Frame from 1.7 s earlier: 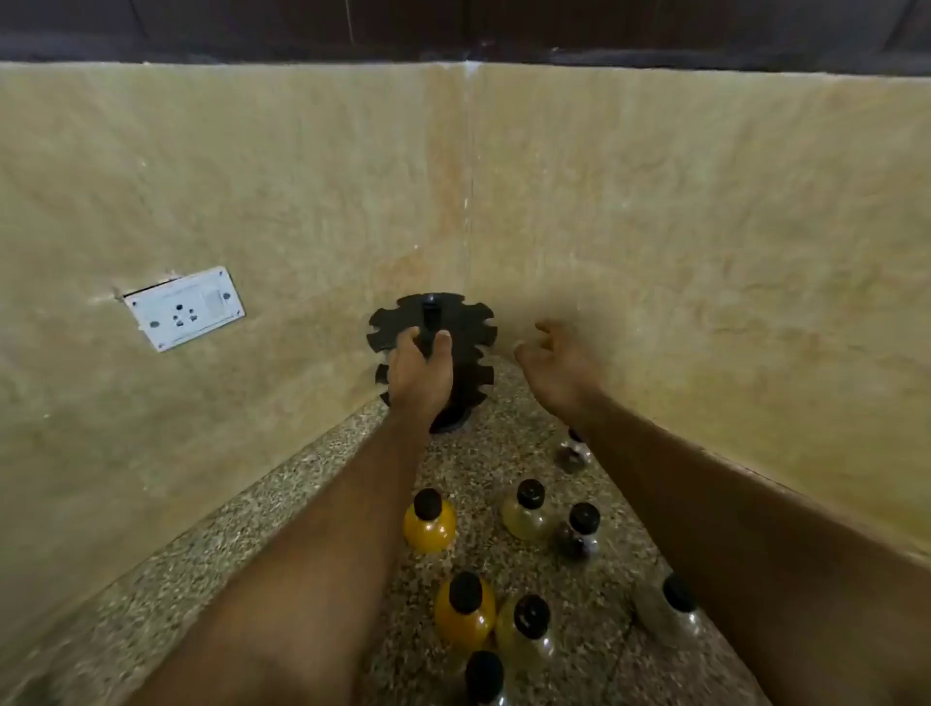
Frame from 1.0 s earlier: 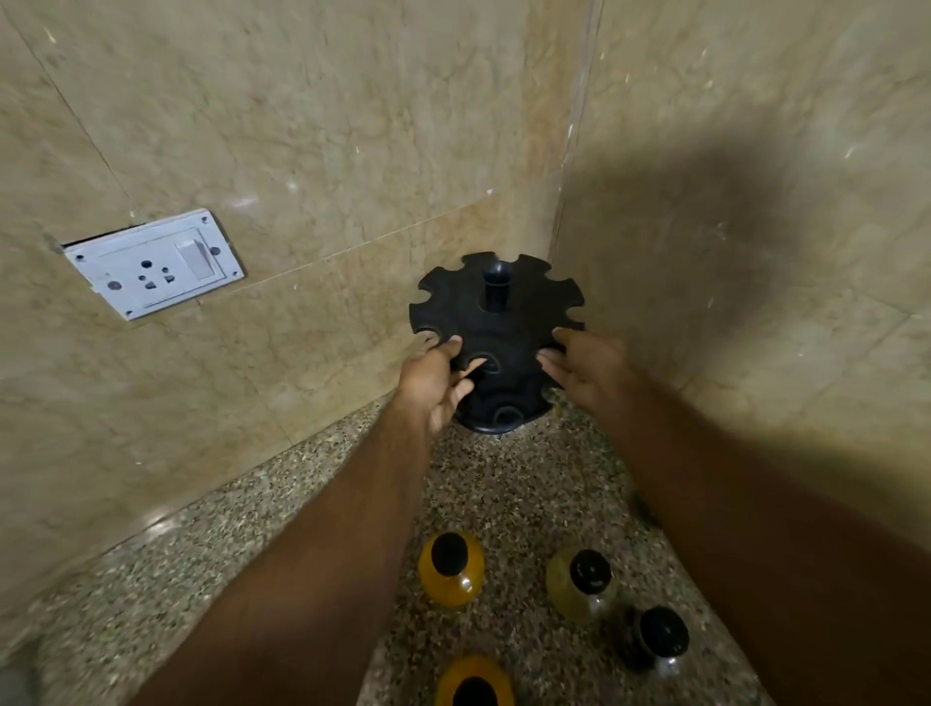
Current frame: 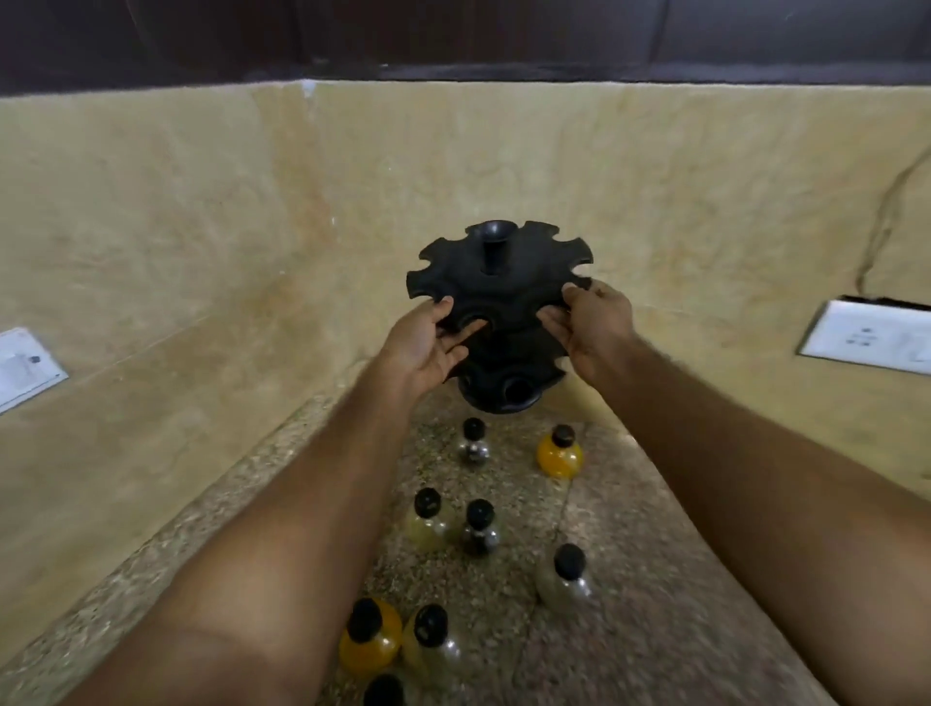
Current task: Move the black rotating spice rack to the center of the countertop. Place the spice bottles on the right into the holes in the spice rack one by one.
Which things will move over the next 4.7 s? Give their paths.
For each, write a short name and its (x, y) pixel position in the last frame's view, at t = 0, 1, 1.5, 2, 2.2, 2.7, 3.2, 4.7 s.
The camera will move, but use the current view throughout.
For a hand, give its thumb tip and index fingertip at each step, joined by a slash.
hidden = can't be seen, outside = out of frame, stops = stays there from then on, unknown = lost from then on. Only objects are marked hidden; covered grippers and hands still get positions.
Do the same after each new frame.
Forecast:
black rotating spice rack: (500, 309) (779, 574) (779, 583) (768, 578) (768, 578) (768, 578) (795, 590) (825, 607)
left hand: (453, 303)/(467, 297) (769, 601)/(767, 583) outside outside outside outside outside outside
right hand: (566, 289)/(561, 284) outside outside outside outside outside outside/(901, 696) outside

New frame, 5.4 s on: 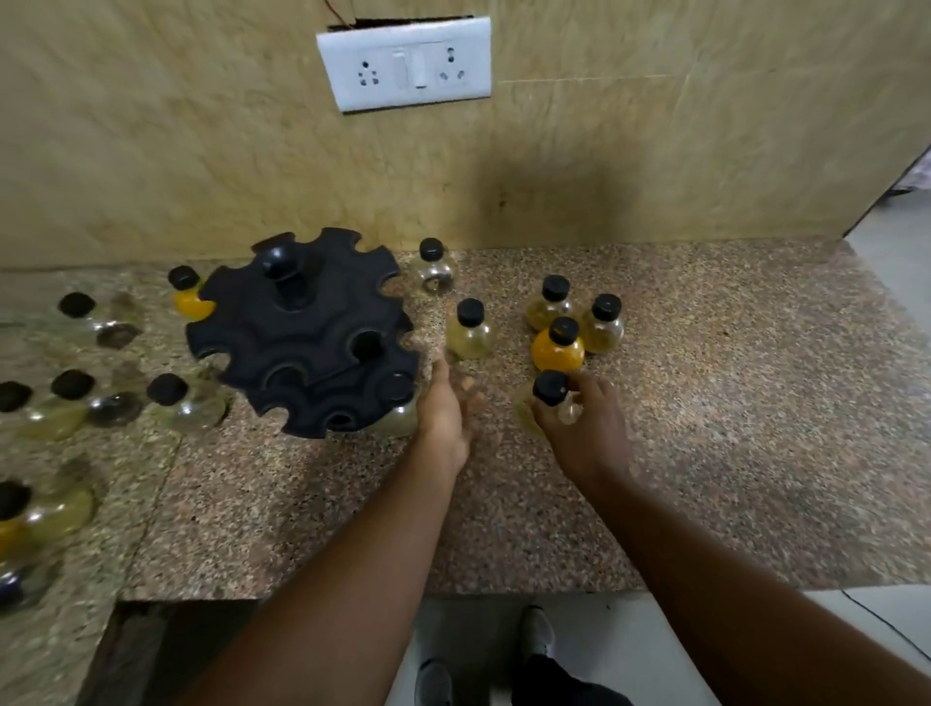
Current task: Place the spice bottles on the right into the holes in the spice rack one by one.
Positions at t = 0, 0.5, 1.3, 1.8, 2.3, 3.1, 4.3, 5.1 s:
black rotating spice rack: (308, 333) (300, 339) (295, 341) (288, 340) (288, 340) (287, 347) (277, 336) (277, 336)
pale yellow spice bottle: (547, 405) (448, 404) (383, 414) (252, 446) stops
pale yellow spice bottle: (470, 332) (470, 332) (470, 332) (470, 332) (470, 330) (418, 373) (313, 445) (313, 445)
left hand: (441, 357)/(464, 367) (385, 395)/(419, 407) (342, 425)/(375, 427) (467, 398)/(466, 398) (502, 437)/(453, 360) (386, 387)/(411, 386) (447, 405)/(459, 407) (552, 437)/(522, 368)
right hand: (535, 400)/(563, 371) (445, 409)/(446, 369) (370, 415)/(373, 372) (469, 358)/(482, 328) (465, 330)/(473, 300) (422, 376)/(411, 339) (460, 392)/(466, 369) (551, 346)/(564, 318)

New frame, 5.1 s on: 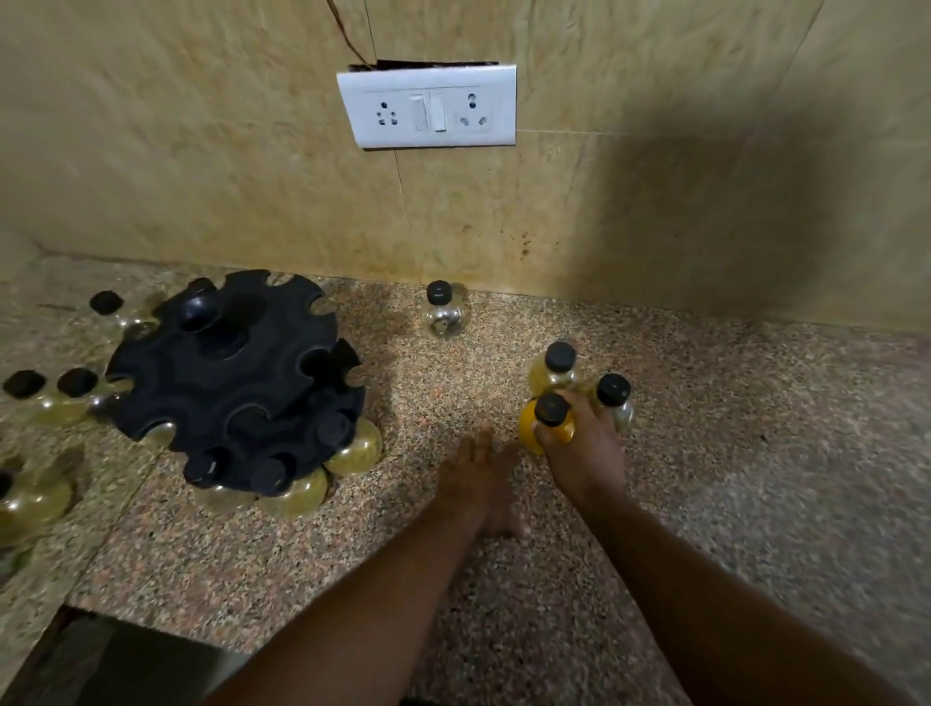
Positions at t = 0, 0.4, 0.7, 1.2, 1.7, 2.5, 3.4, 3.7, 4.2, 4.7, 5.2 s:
black rotating spice rack: (237, 376) (237, 376) (226, 385) (195, 387) (244, 365) (239, 365) (239, 365) (239, 365) (231, 372) (226, 369) (250, 362)
orange spice bottle: (545, 422) (480, 403) (394, 425) (321, 459) (352, 442) (278, 479) stops
dark yellow spice bottle: (611, 403) (611, 403) (611, 403) (611, 403) (611, 403) (608, 403) (547, 427) (481, 411) (387, 426) (356, 426) (372, 425)
left hand: (526, 524)/(511, 436) (388, 393)/(412, 402) (336, 432)/(370, 431) (258, 471)/(285, 482) (297, 453)/(322, 464) (559, 504)/(541, 431) (485, 426)/(494, 409) (414, 386)/(416, 394) (315, 436)/(344, 434) (278, 447)/(304, 454) (320, 456)/(344, 465)
right hand: (536, 425)/(559, 393) (468, 408)/(485, 371) (388, 438)/(385, 396) (302, 463)/(299, 419) (326, 444)/(344, 400) (580, 416)/(635, 389) (534, 425)/(559, 402) (463, 412)/(479, 386) (349, 439)/(356, 399) (308, 439)/(318, 396) (323, 435)/(341, 380)

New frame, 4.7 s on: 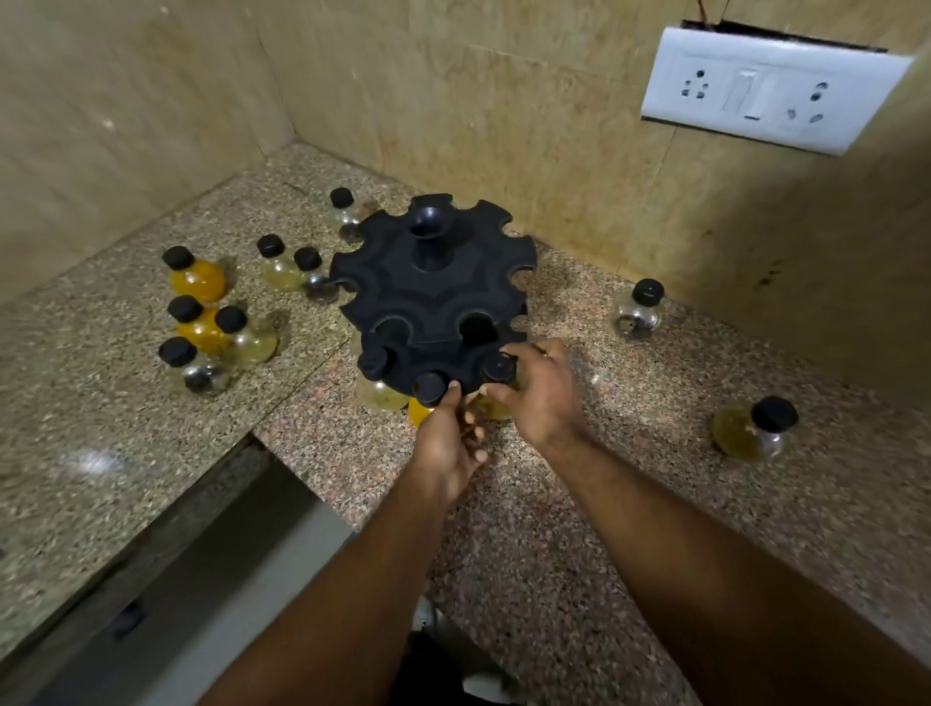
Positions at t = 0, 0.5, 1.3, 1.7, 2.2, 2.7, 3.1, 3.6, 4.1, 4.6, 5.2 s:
black rotating spice rack: (435, 294) (451, 294) (416, 297) (416, 297) (416, 297) (441, 294) (454, 295) (457, 291) (442, 288) stops
dark yellow spice bottle: (496, 386) (508, 390) (440, 398) stops
dark yellow spice bottle: (754, 429) (754, 429) (752, 427) (753, 425) (704, 413) (548, 406) (490, 407) (502, 391) (489, 388) stops
clear bottle with dark spice: (639, 310) (639, 310) (639, 310) (639, 310) (639, 310) (639, 310) (639, 310) (639, 310) (639, 310) (638, 306) (648, 347)
left hand: (458, 383)/(480, 400) (491, 407)/(510, 426) (704, 497)/(695, 424) (699, 511)/(712, 423) (621, 367)/(593, 365) (475, 386)/(500, 391) (446, 392)/(456, 413) (465, 396)/(486, 405) (584, 386)/(589, 402) (667, 310)/(624, 271) (683, 338)/(676, 308)
right hand: (486, 387)/(506, 351) (501, 390)/(532, 344) (755, 427)/(821, 419) (757, 420)/(795, 405) (707, 408)/(735, 390) (542, 410)/(562, 378) (480, 407)/(502, 374) (488, 390)/(511, 361) (618, 386)/(640, 371) (639, 392)/(686, 361) (655, 368)/(704, 347)

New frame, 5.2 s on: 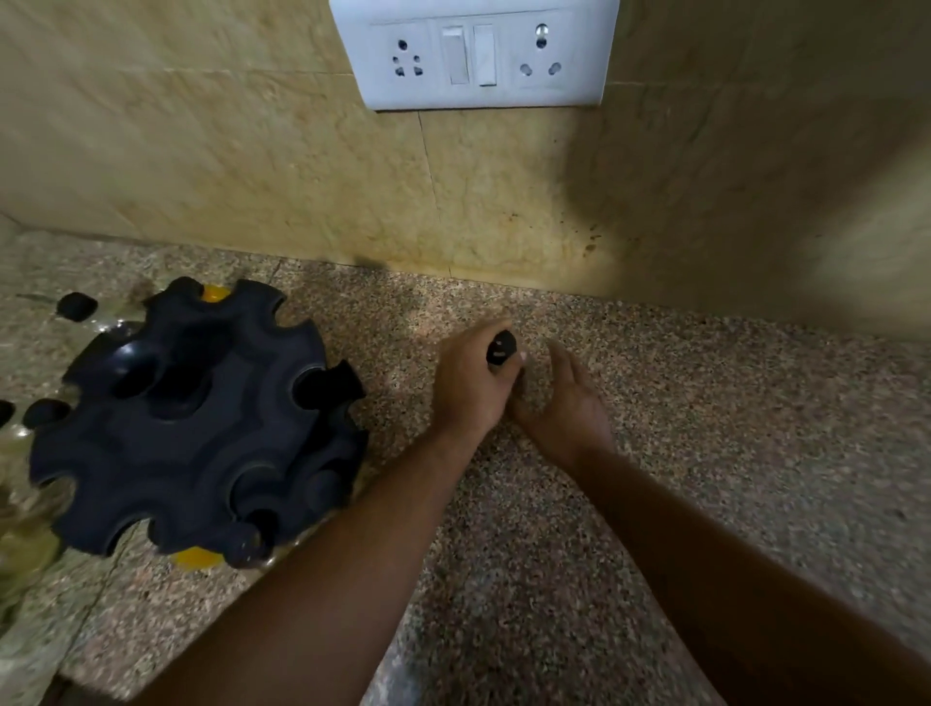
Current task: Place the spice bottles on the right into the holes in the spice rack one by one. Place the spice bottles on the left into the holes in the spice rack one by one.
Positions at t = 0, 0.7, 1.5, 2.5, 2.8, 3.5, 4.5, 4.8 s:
black rotating spice rack: (196, 422) (209, 430) (201, 440) (255, 399) stops
clear bottle with dark spice: (500, 361) (448, 432) (325, 527) (250, 521) stops
clear black-capped spice bottle: (115, 451) (115, 451) (115, 451) (115, 451) (115, 451) (100, 442) (128, 566) (221, 590)
left hand: (525, 351)/(508, 315) (358, 459)/(399, 464) (264, 545)/(279, 562) (193, 520)/(214, 509) (168, 541)/(178, 538) (109, 452)/(70, 403) (119, 580)/(111, 525) (212, 628)/(201, 561)
right hand: (511, 391)/(555, 341) (410, 467)/(429, 413) (282, 550)/(290, 484) (279, 590)/(287, 558) (205, 652)/(215, 605) (108, 601)/(155, 509) (105, 612)/(137, 534) (186, 641)/(210, 576)

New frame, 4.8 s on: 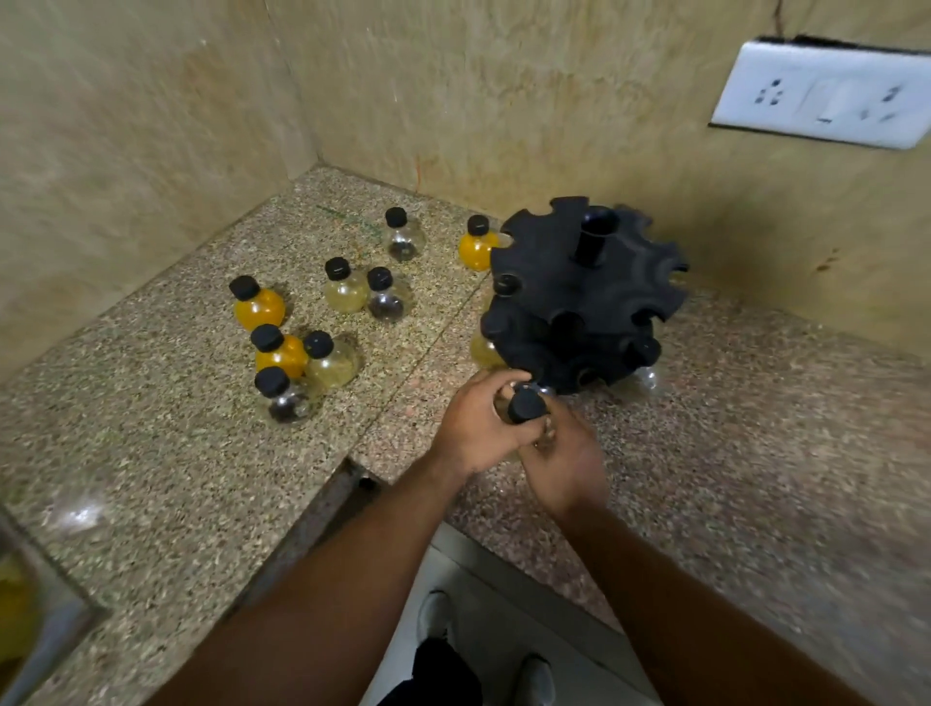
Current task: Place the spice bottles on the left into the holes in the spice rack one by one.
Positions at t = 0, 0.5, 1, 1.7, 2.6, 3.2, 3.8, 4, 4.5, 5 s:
black rotating spice rack: (582, 294) (579, 293) (575, 291) (583, 289) (583, 289) (583, 289) (580, 282) (580, 277) (585, 278) (588, 275)
clear black-capped spice bottle: (527, 413) (609, 411) (586, 393) (593, 395) (593, 395) (593, 395) (593, 395) hidden hidden hidden
pale yellow spice bottle: (330, 360) (330, 360) (330, 360) (330, 360) (332, 358) (434, 329) (487, 326) (519, 330) (545, 342) (535, 328)
left hand: (543, 425)/(529, 384) (577, 389)/(592, 408) (551, 383)/(557, 396) (432, 426)/(441, 430) (331, 346)/(311, 329) (449, 319)/(428, 301) (507, 322)/(490, 298) (535, 328)/(520, 295) (563, 324)/(545, 289) (542, 304)/(517, 274)
right hand: (516, 431)/(529, 399) (595, 423)/(618, 387) (578, 386)/(605, 359) (464, 448)/(486, 410) (355, 433)/(387, 376) (458, 348)/(465, 337) (531, 311)/(517, 318) (569, 317)/(552, 325) (588, 313)/(580, 314) (577, 311)/(558, 314)

